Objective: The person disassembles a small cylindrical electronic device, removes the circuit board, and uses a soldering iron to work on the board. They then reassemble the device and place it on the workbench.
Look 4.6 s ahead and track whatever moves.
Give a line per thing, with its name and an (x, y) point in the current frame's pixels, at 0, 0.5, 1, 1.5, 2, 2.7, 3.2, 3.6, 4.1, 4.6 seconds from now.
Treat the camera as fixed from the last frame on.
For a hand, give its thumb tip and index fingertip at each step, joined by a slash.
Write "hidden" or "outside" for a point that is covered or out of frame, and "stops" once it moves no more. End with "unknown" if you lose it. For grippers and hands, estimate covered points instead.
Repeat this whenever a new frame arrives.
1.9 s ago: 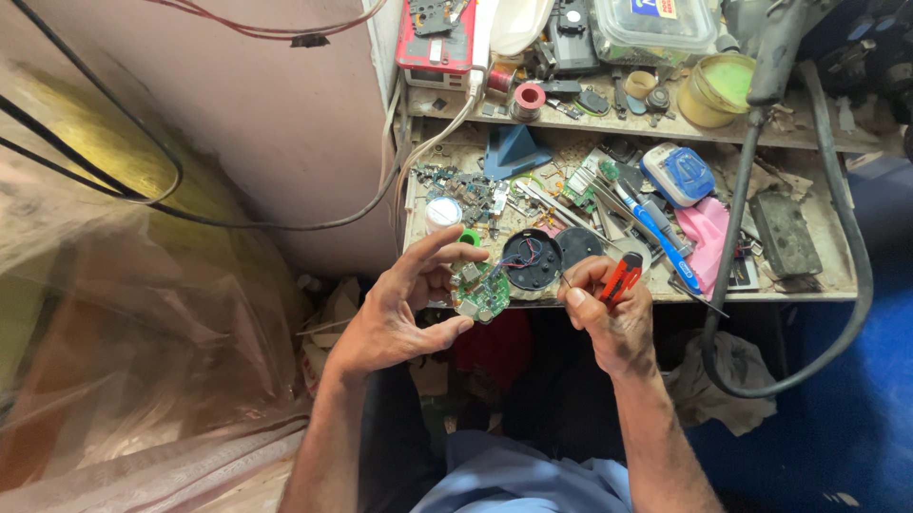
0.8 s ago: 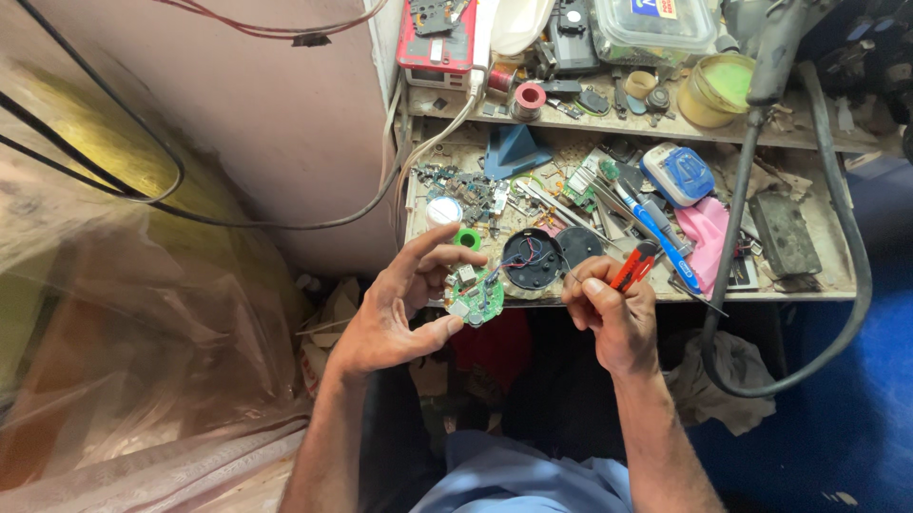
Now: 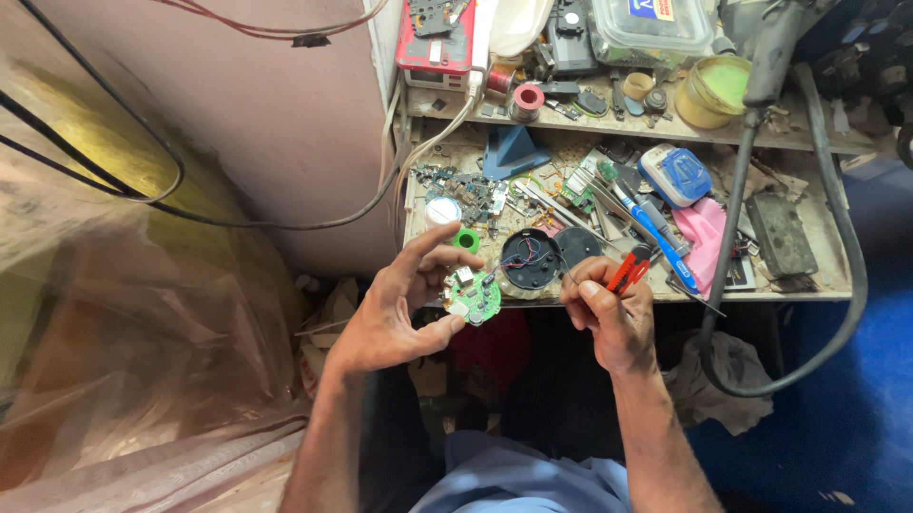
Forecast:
left hand: (455, 322)/(457, 222) (459, 317)/(455, 220) (460, 317)/(452, 218) (460, 317)/(454, 222) (461, 320)/(453, 221) (461, 319)/(456, 222) (455, 322)/(456, 228) (455, 322)/(460, 233) (461, 328)/(458, 233) (478, 330)/(455, 233)

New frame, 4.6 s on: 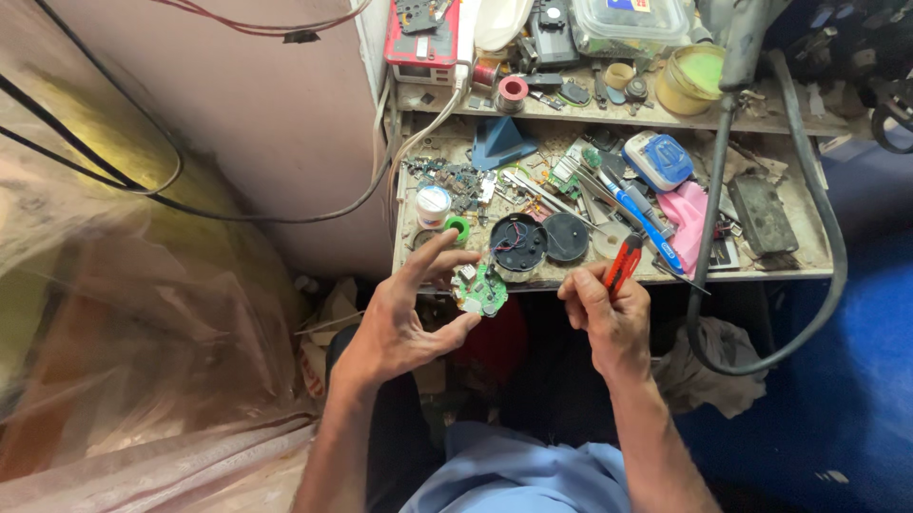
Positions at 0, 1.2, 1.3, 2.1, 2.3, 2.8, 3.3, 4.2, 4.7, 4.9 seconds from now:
orange utility knife: (621, 268) (557, 297) (554, 298) (552, 300) (551, 302) (554, 294) (540, 303) (534, 313) stops
left hand: (475, 322)/(449, 226) (473, 336)/(481, 288) (475, 339)/(484, 290) (500, 306)/(485, 292) (499, 299)/(483, 291) (488, 290)/(478, 289) (465, 296)/(458, 280) (464, 324)/(421, 265) (465, 326)/(426, 259) (463, 321)/(425, 254)
right hand: (583, 276)/(571, 288) (516, 314)/(502, 314) (514, 316)/(500, 316) (510, 319)/(496, 315) (510, 319)/(495, 311) (509, 313)/(494, 310) (495, 320)/(484, 321) (489, 327)/(478, 336) (485, 329)/(474, 331) (491, 330)/(476, 329)

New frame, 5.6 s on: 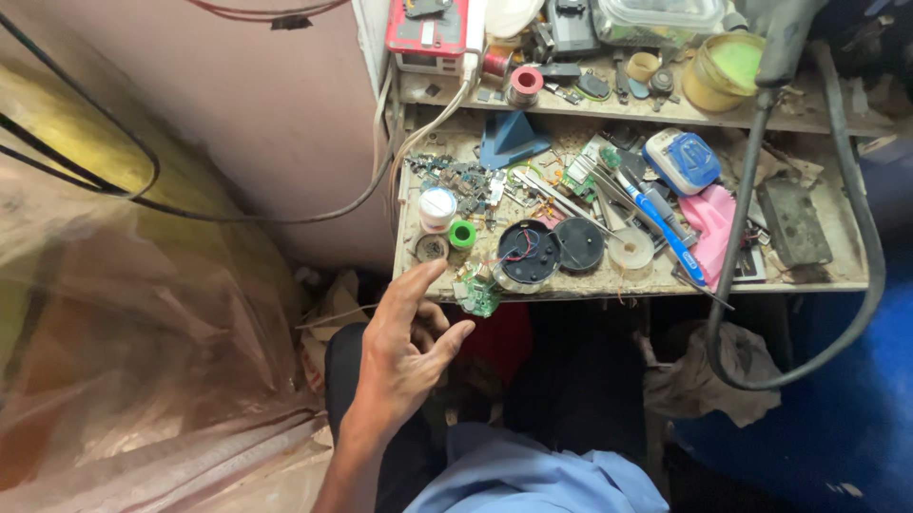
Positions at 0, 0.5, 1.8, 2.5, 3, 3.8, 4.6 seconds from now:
orange utility knife: hidden hidden (725, 276) (612, 305) (607, 400) (592, 397) (690, 385)
small white jar: (437, 209) (437, 209) (440, 210) (563, 276) (557, 388) (556, 386) (462, 144)
left hand: (469, 329)/(440, 262) (478, 337)/(449, 277) (429, 230)/(453, 188) (553, 305)/(547, 232) (546, 424)/(549, 343) (531, 433)/(575, 369) (452, 151)/(456, 126)
right hand: outside outside/(779, 500) (691, 262)/(677, 235) (545, 310)/(586, 257) (578, 422)/(573, 353) (576, 415)/(563, 341) (688, 383)/(662, 317)

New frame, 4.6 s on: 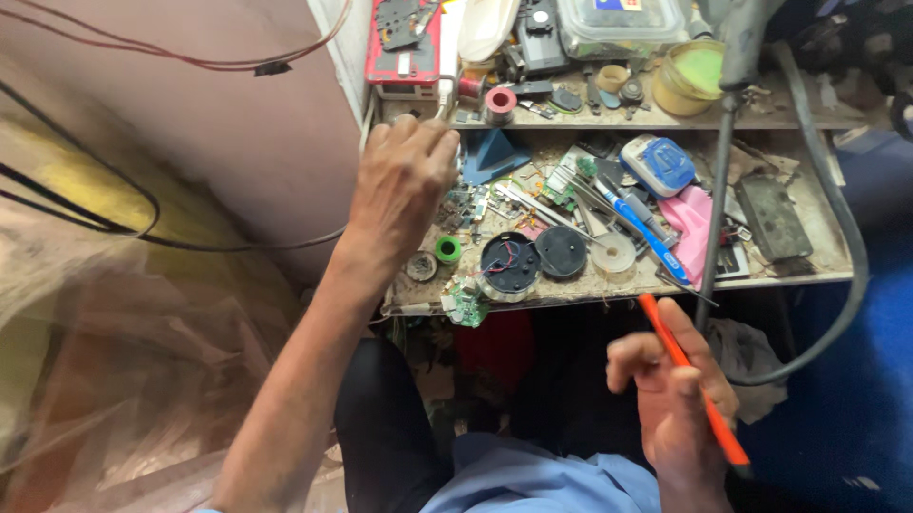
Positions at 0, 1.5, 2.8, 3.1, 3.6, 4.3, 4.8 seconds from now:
orange utility knife: (693, 382) (507, 300) (586, 371) (577, 373) (555, 371) (558, 382) (554, 383)
left hand: (444, 166)/(445, 142) (447, 293)/(382, 216) (458, 335)/(434, 292) (464, 322)/(466, 330) (454, 322)/(463, 336) (457, 327)/(465, 341) (461, 329)/(466, 343)
right hand: (690, 380)/(661, 315) (493, 299)/(489, 273) (581, 382)/(573, 349) (580, 386)/(566, 355) (555, 384)/(543, 354) (555, 396)/(542, 367) (548, 396)/(537, 365)

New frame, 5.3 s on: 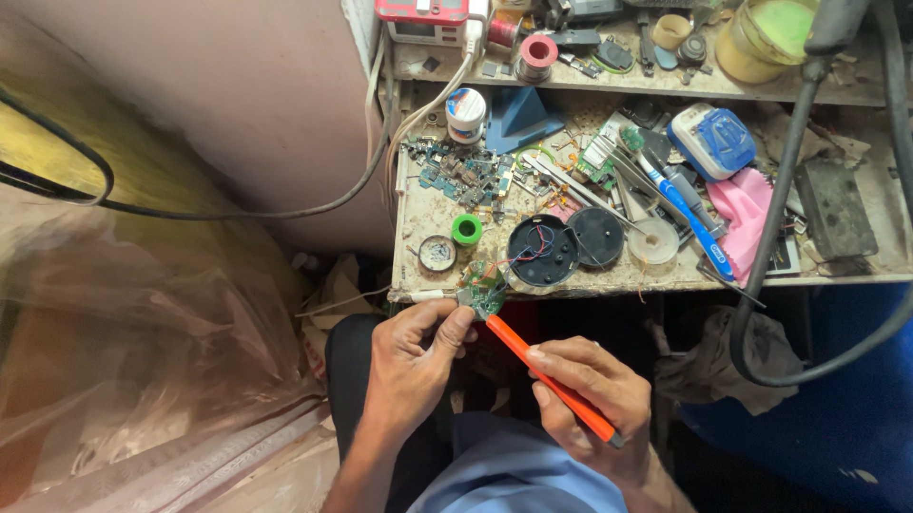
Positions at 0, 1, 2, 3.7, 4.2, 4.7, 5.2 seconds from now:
orange utility knife: (551, 378) (544, 383) (544, 374) (662, 167) stops
left hand: (469, 312)/(471, 319) (465, 315)/(464, 321) (462, 309)/(465, 320) outside unknown

